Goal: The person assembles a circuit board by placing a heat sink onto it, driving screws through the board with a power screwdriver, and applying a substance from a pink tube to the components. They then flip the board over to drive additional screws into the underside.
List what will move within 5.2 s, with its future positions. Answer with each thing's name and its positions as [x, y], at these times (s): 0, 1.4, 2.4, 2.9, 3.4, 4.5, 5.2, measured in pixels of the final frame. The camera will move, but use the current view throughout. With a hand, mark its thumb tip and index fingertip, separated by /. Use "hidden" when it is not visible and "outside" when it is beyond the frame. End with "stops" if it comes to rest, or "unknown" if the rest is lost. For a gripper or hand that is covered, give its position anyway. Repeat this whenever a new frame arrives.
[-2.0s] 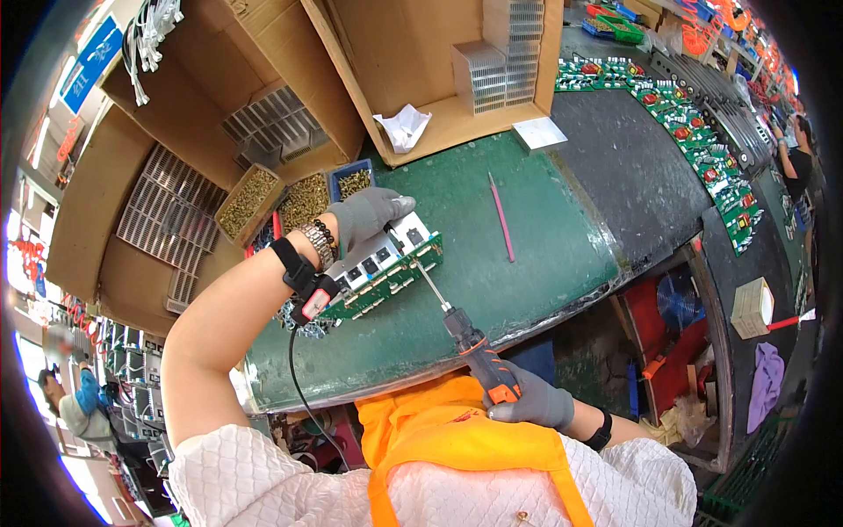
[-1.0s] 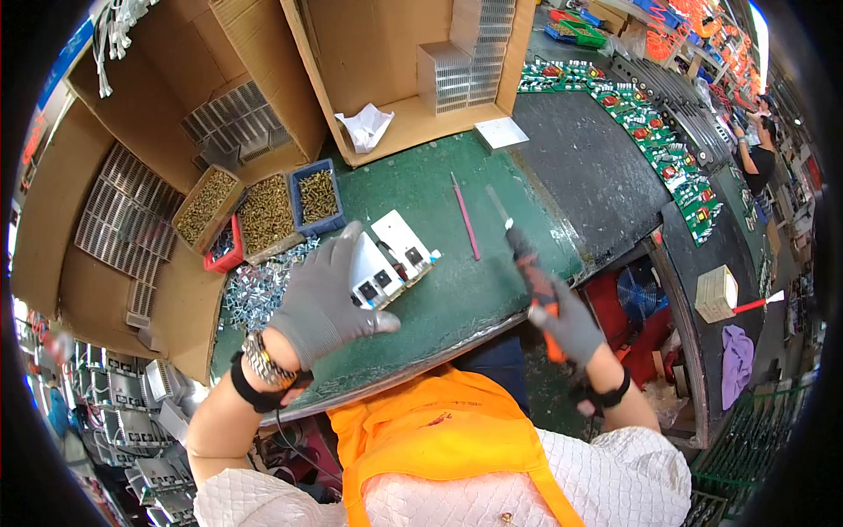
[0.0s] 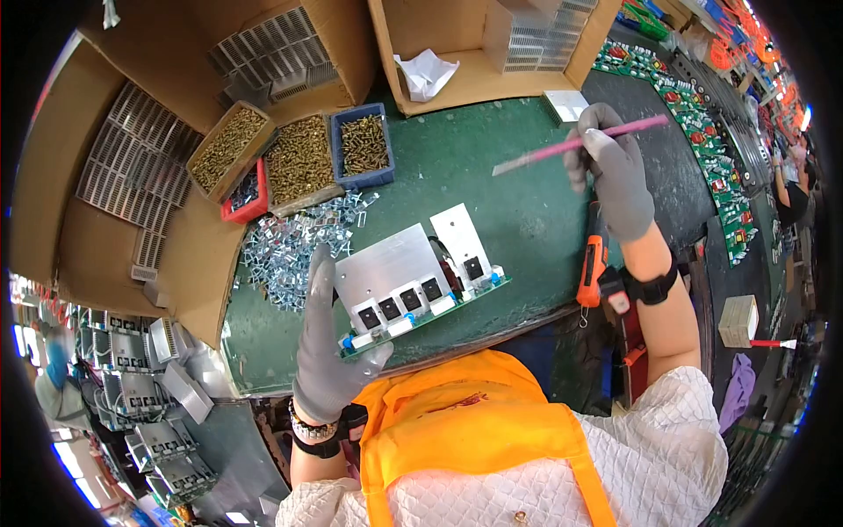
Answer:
green circuit board with aluminium heat sinks: [408, 283] [394, 282] [387, 285] [383, 287] [381, 295] [422, 312] [437, 243]
thin pink stick tool: [580, 144] [496, 249] [499, 250] [506, 253] [484, 248] [529, 181] [508, 158]
right hand: [588, 130]/[577, 136] [406, 304]/[418, 292] [404, 299]/[418, 290] [387, 304]/[393, 300] [370, 302]/[380, 294] [496, 177]/[482, 152] [571, 265]/[610, 221]

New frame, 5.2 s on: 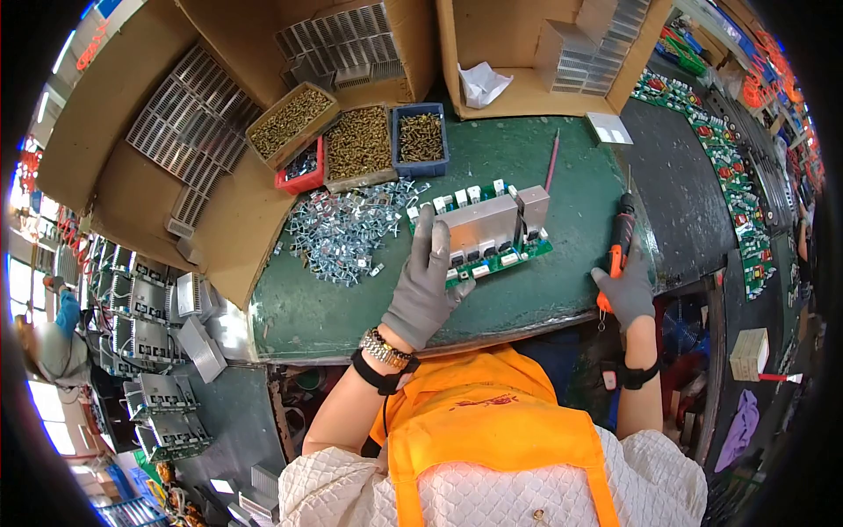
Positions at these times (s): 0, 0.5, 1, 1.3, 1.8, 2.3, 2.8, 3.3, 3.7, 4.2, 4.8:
orange and black power screwdriver: [618, 250] [639, 303] [606, 374] [549, 384] [545, 391] [552, 392] [554, 393] [554, 367] [549, 366] stops
left hand: [466, 283]/[442, 217] [420, 275]/[419, 236] [402, 220]/[401, 213] [448, 271]/[453, 257] [459, 294]/[464, 279] [482, 300]/[493, 285] [487, 307]/[495, 293] [483, 268]/[494, 224] [474, 274]/[497, 221] [485, 269]/[500, 222] [485, 269]/[498, 223]
right hand: [599, 271]/[637, 235] [656, 319]/[622, 284] [622, 412]/[578, 357] [539, 433]/[541, 361] [534, 438]/[539, 367] [544, 445]/[543, 381] [557, 447]/[537, 394] [547, 414]/[544, 362] [545, 414]/[538, 365] stops

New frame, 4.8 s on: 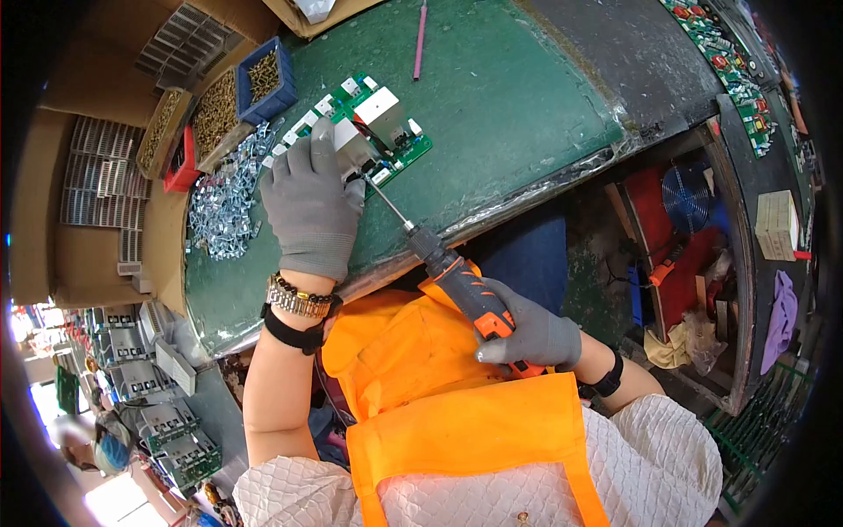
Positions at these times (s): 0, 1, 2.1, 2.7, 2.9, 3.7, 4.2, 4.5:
orange and black power screwdriver: [465, 287] [459, 290] [458, 288] [456, 287] [453, 286] [486, 295] [463, 304] [452, 309]
left hand: [348, 183]/[325, 122] [345, 182]/[323, 122] [329, 173]/[321, 122] [330, 175]/[322, 121] [330, 175]/[324, 123] [234, 154]/[230, 139] [250, 149]/[253, 143] [229, 150]/[229, 147]
right hand: [477, 359]/[467, 291] [479, 360]/[458, 302] [475, 358]/[459, 294] [473, 362]/[457, 298] [467, 359]/[458, 297] [507, 373]/[489, 303] [479, 393]/[468, 310] [466, 401]/[456, 312]

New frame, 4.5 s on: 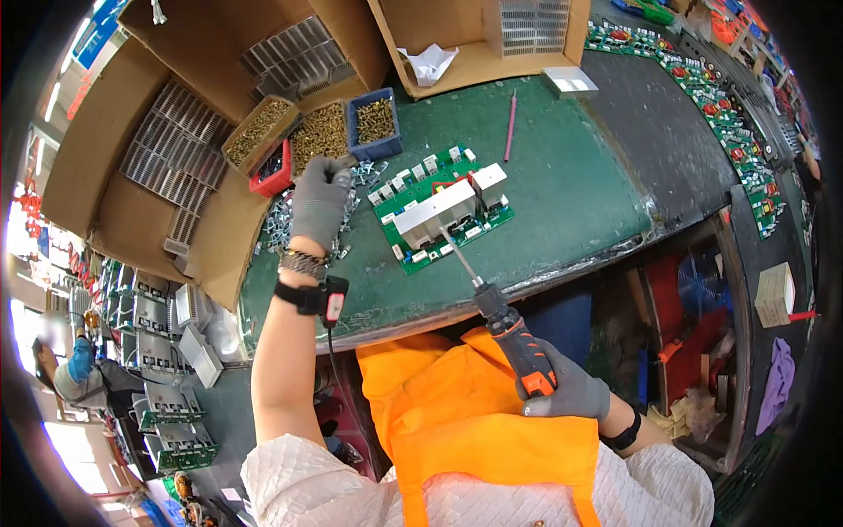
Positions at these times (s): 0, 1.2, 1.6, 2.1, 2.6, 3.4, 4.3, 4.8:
orange and black power screwdriver: [518, 343] [484, 358] [504, 356] [504, 344] [500, 343] [493, 347] stops
left hand: [343, 175]/[342, 172] [379, 257]/[385, 239] [405, 260]/[413, 241] [417, 254]/[419, 194] [415, 246]/[421, 194] [415, 245]/[423, 193] [414, 247]/[423, 195] [403, 239]/[422, 192]
right hand: [522, 415]/[517, 347] [494, 431]/[489, 358] [512, 423]/[504, 364] [504, 402]/[507, 349] [498, 401]/[502, 351] [492, 405]/[495, 351] [492, 404]/[491, 358] [490, 404]/[494, 352]

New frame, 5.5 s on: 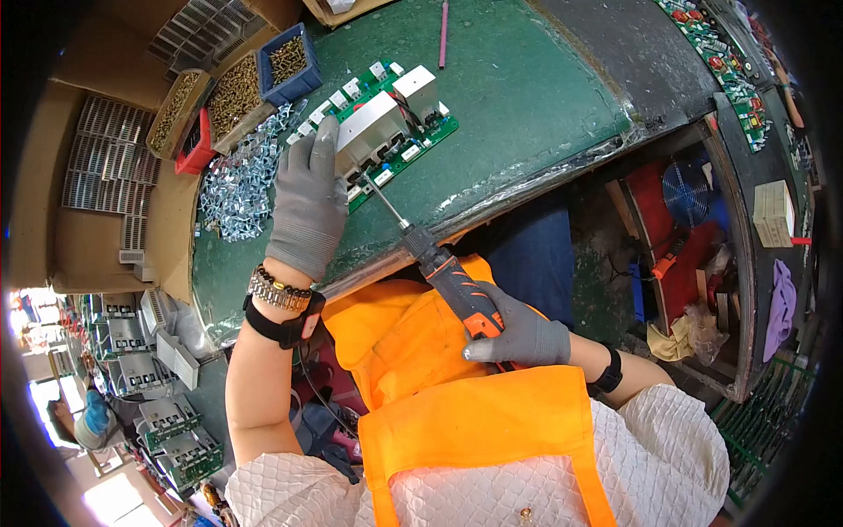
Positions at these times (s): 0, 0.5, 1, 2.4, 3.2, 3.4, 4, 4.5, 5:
orange and black power screwdriver: [457, 285] [457, 285] [457, 286] [452, 284] [485, 266] [485, 264] [476, 264] [444, 290] [444, 305]
left hand: [330, 177]/[332, 118] [329, 179]/[334, 118] [328, 178]/[335, 119] [328, 178]/[337, 120] [294, 65]/[295, 67] [287, 61]/[287, 60] [265, 54]/[271, 48] [264, 196]/[292, 198] [266, 211]/[289, 221]
right hand: [465, 356]/[462, 295] [467, 356]/[459, 297] [465, 358]/[460, 299] [467, 354]/[460, 324] [506, 353]/[485, 283] [506, 350]/[482, 267] [494, 361]/[471, 265] [469, 383]/[455, 289] [472, 390]/[454, 303]

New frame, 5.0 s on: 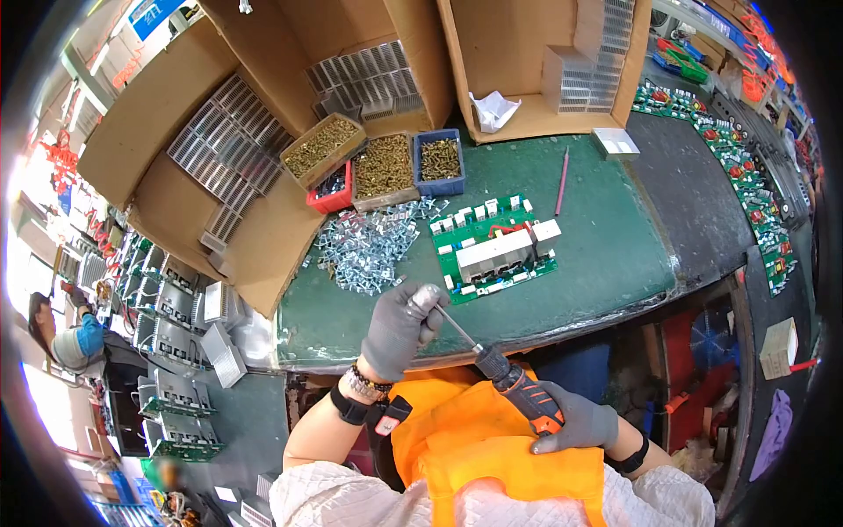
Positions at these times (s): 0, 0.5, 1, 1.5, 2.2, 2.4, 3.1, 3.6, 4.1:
orange and black power screwdriver: [524, 391] [536, 386] [555, 381] [553, 379] [554, 378] [553, 378] [551, 380] stops
left hand: [434, 288]/[442, 301] [420, 265]/[412, 229] [372, 234]/[371, 208] [356, 218]/[359, 203] [354, 225]/[357, 215] [345, 222]/[352, 217] [333, 241]/[337, 236] [329, 231]/[331, 224] [338, 226]/[332, 221]
right hand: [532, 452]/[527, 393] [538, 447]/[534, 390] [554, 444]/[554, 384] [550, 442]/[550, 384] [552, 441]/[552, 382] [552, 442]/[553, 383] [549, 442]/[550, 383] stops

